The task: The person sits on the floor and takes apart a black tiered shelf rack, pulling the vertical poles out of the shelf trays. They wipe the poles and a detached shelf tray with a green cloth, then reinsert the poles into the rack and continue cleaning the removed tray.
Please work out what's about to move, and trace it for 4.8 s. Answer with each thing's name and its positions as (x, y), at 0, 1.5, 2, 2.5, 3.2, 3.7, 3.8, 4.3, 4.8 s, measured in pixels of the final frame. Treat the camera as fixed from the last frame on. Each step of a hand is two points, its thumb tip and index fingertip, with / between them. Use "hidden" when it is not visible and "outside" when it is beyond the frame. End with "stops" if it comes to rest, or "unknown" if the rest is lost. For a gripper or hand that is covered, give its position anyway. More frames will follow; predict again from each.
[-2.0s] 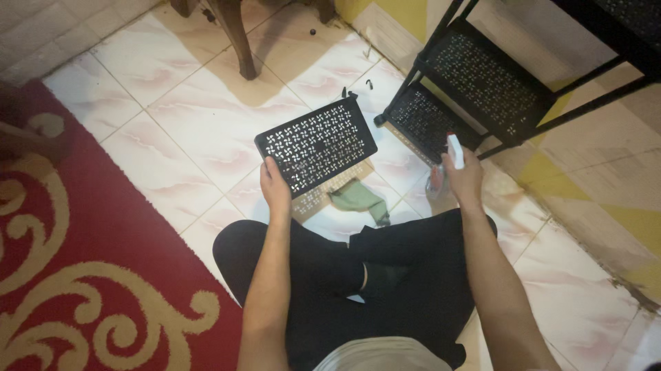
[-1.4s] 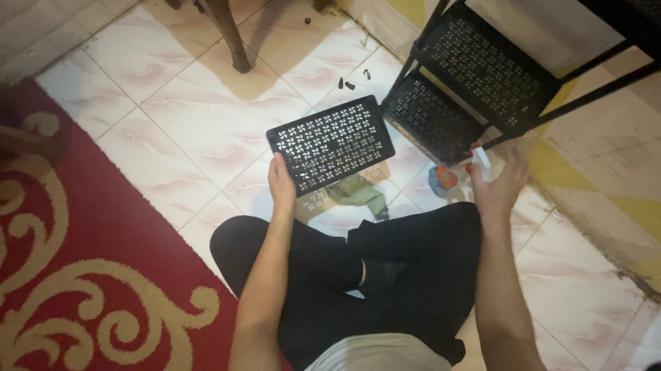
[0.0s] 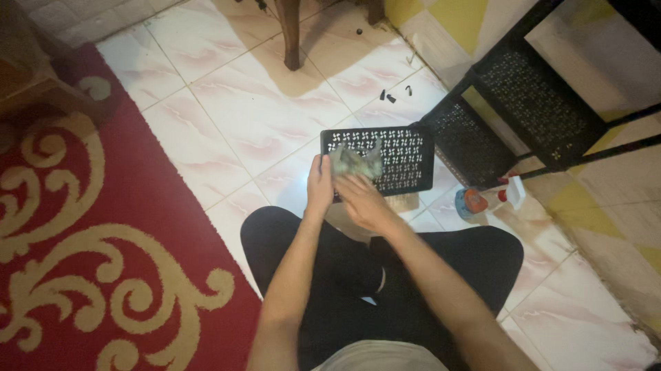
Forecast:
black perforated shelf tray: (377, 162) (380, 167) (393, 175) (390, 166) (388, 167) (387, 163) (390, 166) (390, 166) (383, 164)
green cloth: (356, 162) (439, 142) (424, 153) (355, 189) (351, 160) (436, 155) (437, 153) (353, 158) (417, 162)
left hand: (326, 156)/(333, 158) (339, 158)/(341, 158) (351, 162)/(352, 161) (338, 160)/(343, 161) (335, 157)/(343, 163) (334, 157)/(344, 160) (338, 159)/(347, 162) (331, 161)/(336, 157) (336, 160)/(333, 155)
right hand: (344, 202)/(337, 180) (434, 172)/(441, 153) (407, 163)/(419, 150) (356, 215)/(354, 204) (336, 194)/(343, 166) (438, 168)/(446, 148) (440, 165)/(443, 147) (358, 181)/(343, 162) (413, 180)/(419, 170)

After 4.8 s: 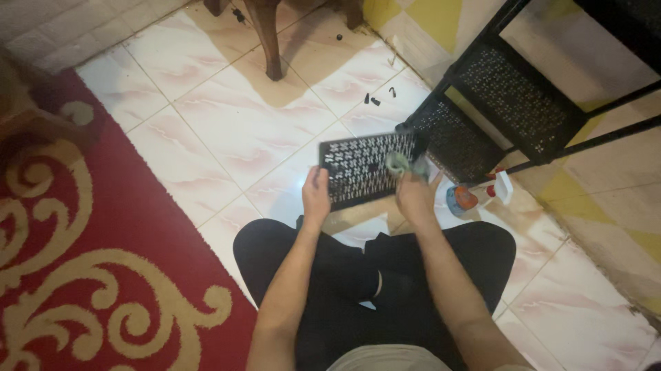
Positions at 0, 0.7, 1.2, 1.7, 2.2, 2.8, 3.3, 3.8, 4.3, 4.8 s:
green cloth: (404, 165) (339, 171) (339, 187) (405, 151) (405, 146) (355, 194) (360, 191) (408, 141) (341, 175) (422, 161)
left hand: (324, 168)/(321, 163) (322, 173)/(330, 166) (313, 171)/(324, 170) (324, 170)/(324, 168) (318, 169)/(320, 162) (318, 168)/(319, 159) (319, 172)/(323, 165) (317, 172)/(321, 167) (312, 171)/(315, 163) (339, 182)/(328, 169)
right hand: (402, 183)/(407, 172) (346, 164)/(338, 162) (350, 204)/(346, 190) (388, 171)/(389, 164) (387, 160)/(394, 148) (361, 221)/(357, 209) (350, 201)/(353, 197) (398, 154)/(401, 159) (329, 209)/(325, 192) (422, 175)/(427, 167)

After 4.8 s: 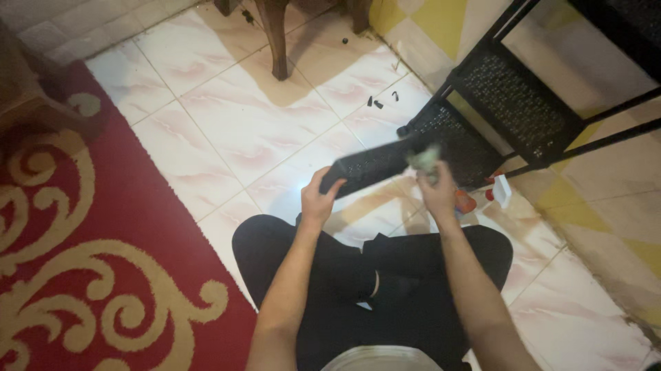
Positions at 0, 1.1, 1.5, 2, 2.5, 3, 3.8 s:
black perforated shelf tray: (380, 165) (381, 171) (379, 172) (380, 176) (366, 157) (367, 146) (367, 136)
green cloth: (423, 161) (356, 180) (423, 140) (417, 152) (426, 163) (433, 153) (373, 196)
left hand: (341, 178)/(330, 165) (334, 189)/(337, 176) (332, 183)/(333, 171) (335, 179)/(334, 171) (312, 166)/(315, 160) (316, 172)/(312, 164) (334, 189)/(332, 184)
right hand: (423, 175)/(429, 166) (355, 202)/(365, 176) (420, 156)/(434, 141) (423, 150)/(422, 138) (430, 162)/(429, 156) (430, 161)/(418, 152) (372, 193)/(367, 195)

